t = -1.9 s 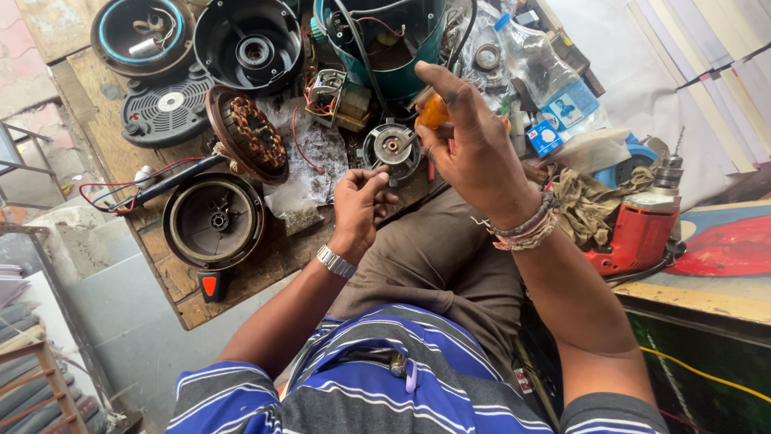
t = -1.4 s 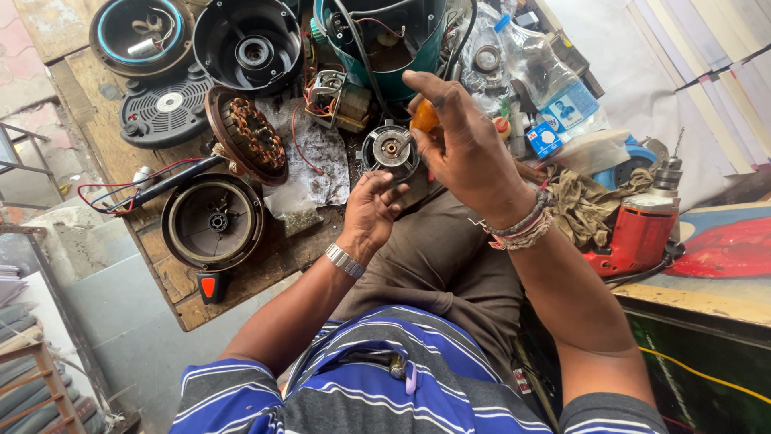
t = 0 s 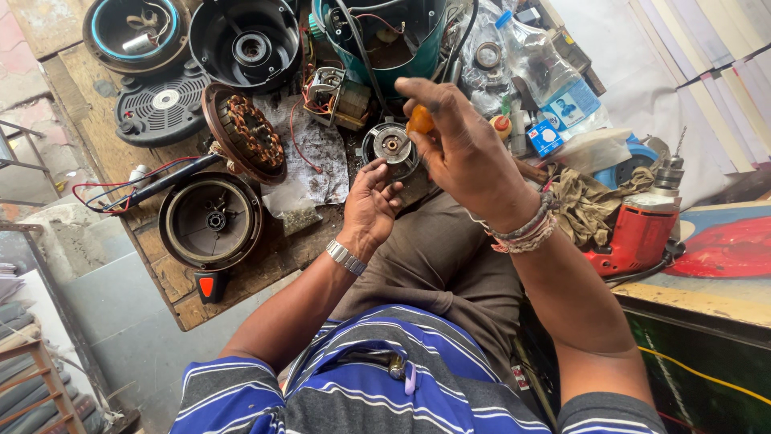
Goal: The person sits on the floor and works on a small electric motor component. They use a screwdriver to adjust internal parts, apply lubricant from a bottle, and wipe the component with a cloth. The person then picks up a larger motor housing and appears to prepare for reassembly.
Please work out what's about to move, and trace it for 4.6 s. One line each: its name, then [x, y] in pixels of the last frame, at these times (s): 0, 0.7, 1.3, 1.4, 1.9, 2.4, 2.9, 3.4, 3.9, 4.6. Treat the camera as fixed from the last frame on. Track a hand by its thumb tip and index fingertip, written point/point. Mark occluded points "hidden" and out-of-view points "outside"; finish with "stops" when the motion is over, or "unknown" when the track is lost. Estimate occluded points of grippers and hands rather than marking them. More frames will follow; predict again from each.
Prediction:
orange-handled screwdriver: [419, 122] [449, 102] [442, 109] [441, 113] [436, 116] [418, 133] [419, 126] [413, 118] [420, 118] [413, 126]
right hand: [413, 134]/[405, 84] [424, 108]/[460, 47] [422, 115]/[445, 55] [424, 120]/[442, 59] [423, 127]/[429, 66] [419, 144]/[400, 108] [405, 134]/[411, 85] [401, 131]/[394, 83] [413, 131]/[403, 75] [399, 139]/[385, 96]

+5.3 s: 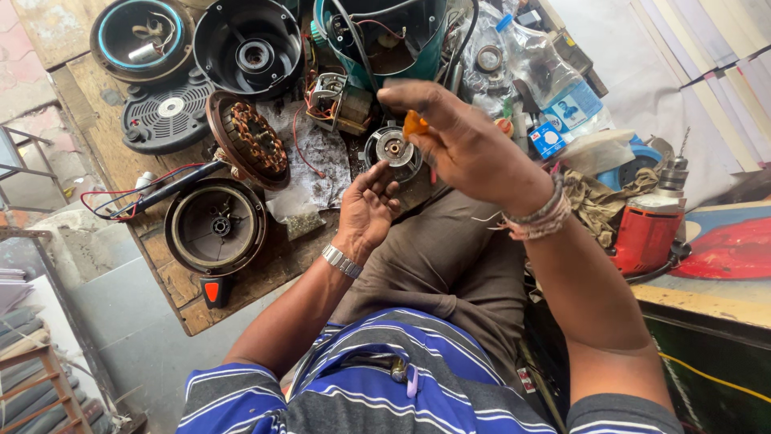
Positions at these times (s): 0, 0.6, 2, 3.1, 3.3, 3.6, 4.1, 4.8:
orange-handled screwdriver: [413, 125] [423, 127] [423, 125] [417, 136] [417, 130] [409, 131] [424, 125] [510, 142]
left hand: [369, 171]/[384, 163] [370, 170]/[384, 163] [369, 171]/[383, 163] [365, 169]/[381, 164] [366, 169]/[382, 164] [366, 169]/[382, 164] [368, 165]/[385, 159] [373, 134]/[369, 116]
right hand: [403, 139]/[394, 87] [415, 145]/[417, 93] [407, 144]/[403, 94] [407, 152]/[388, 124] [423, 133]/[404, 91] [400, 139]/[393, 89] [431, 133]/[427, 90] [507, 148]/[562, 113]

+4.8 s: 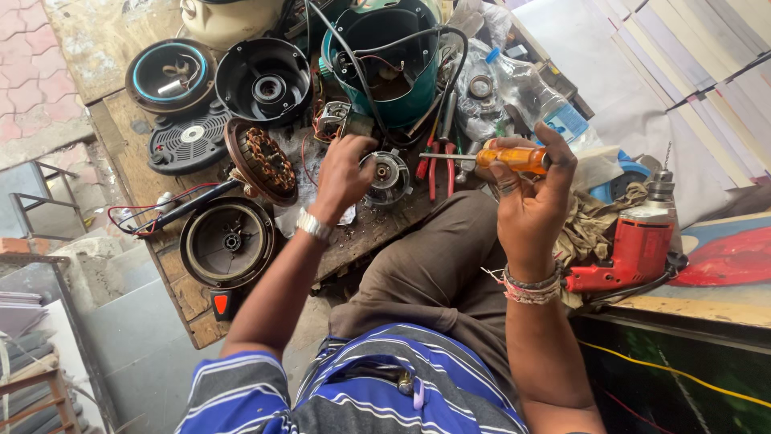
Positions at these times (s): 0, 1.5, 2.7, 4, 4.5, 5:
orange-handled screwdriver: [494, 158] [469, 145] [430, 142] [437, 125] [436, 143] [433, 148]
left hand: [376, 158]/[373, 142] [382, 176]/[383, 166] [383, 177]/[385, 171] stops
right hand: [493, 163]/[537, 132] [467, 153]/[498, 112] [410, 145]/[421, 100] [418, 134]/[428, 77] [415, 156]/[437, 102] [413, 157]/[430, 106]

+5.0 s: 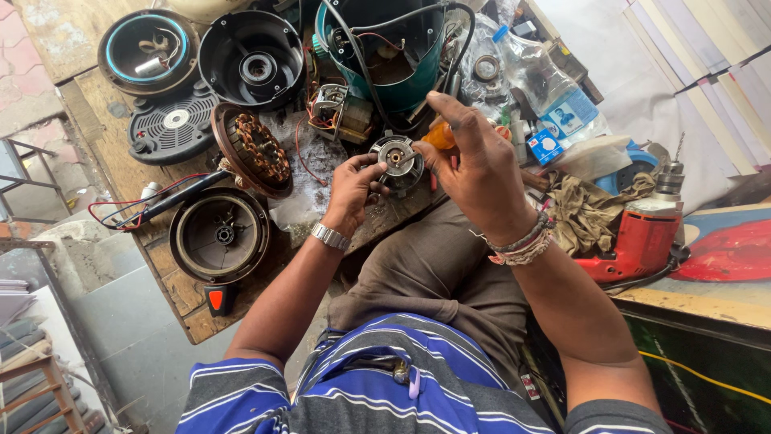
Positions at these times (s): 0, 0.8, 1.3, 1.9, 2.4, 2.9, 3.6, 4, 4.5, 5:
orange-handled screwdriver: [436, 139] [415, 149] [411, 150] [426, 136] [427, 144] [422, 145] [402, 148] [405, 146] stops
right hand: [415, 148]/[434, 93] [414, 162]/[404, 129] [407, 162]/[391, 136] [409, 144]/[413, 97] [423, 158]/[410, 118] [427, 158]/[412, 131] [420, 148]/[378, 127] [394, 153]/[389, 107] [392, 152]/[403, 99] [414, 148]/[386, 109]

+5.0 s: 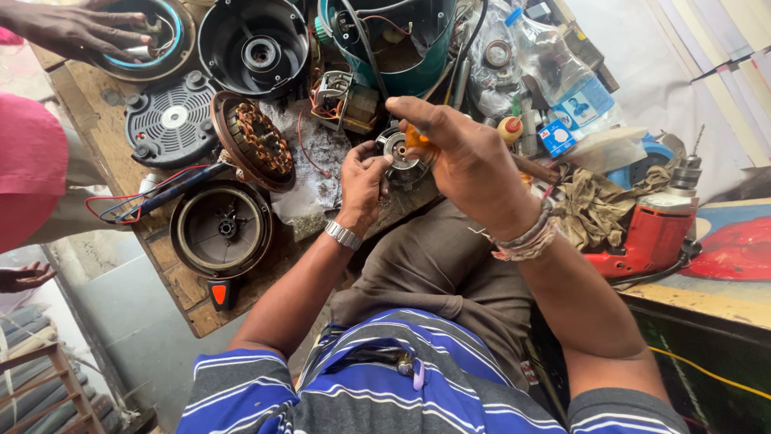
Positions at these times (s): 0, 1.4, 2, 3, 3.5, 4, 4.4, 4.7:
orange-handled screwdriver: [414, 136] [471, 196] [464, 197] [467, 194] [486, 181] [500, 164] [466, 119] [442, 117]
small silver metal motor housing: [402, 153] [408, 144] [411, 129] [424, 144] [405, 161] stops
left hand: [388, 158]/[375, 144] [393, 138]/[374, 115] [382, 110]/[413, 109] [390, 116]/[400, 118] [417, 177]/[387, 137] [418, 180]/[393, 130] [414, 180]/[406, 153] [414, 179]/[403, 151]
right hand: [424, 142]/[397, 102] [461, 199]/[480, 167] [451, 204]/[469, 171] [451, 201]/[474, 169] [474, 189]/[518, 146] [469, 166]/[467, 163] [432, 132]/[437, 127] [417, 134]/[426, 127]

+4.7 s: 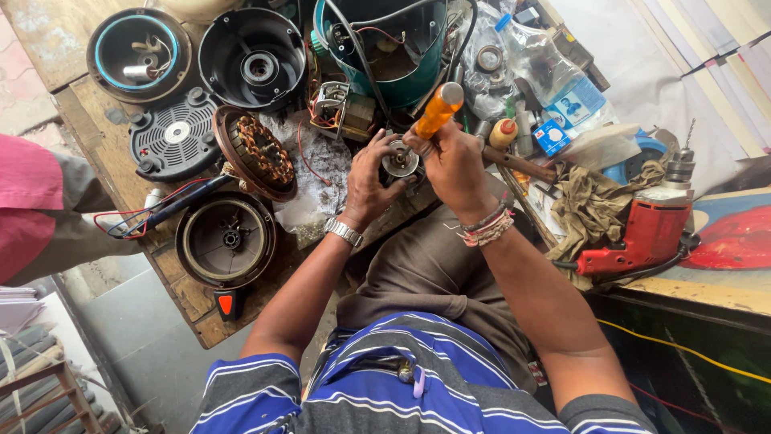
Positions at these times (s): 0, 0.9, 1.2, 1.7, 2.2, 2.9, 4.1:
orange-handled screwdriver: [431, 119] [424, 99] [425, 94] [424, 91] [427, 80] [418, 142] [470, 113]
left hand: [409, 181]/[397, 153] [403, 163]/[401, 150] [404, 163]/[403, 149] [403, 164]/[403, 149] [406, 164]/[405, 150] [412, 180]/[404, 146] [410, 179]/[398, 142]
right hand: [407, 137]/[416, 130] [406, 127]/[408, 118] [405, 125]/[407, 118] [407, 124]/[407, 117] [408, 115]/[410, 107] [408, 154]/[406, 146] [435, 127]/[436, 122]

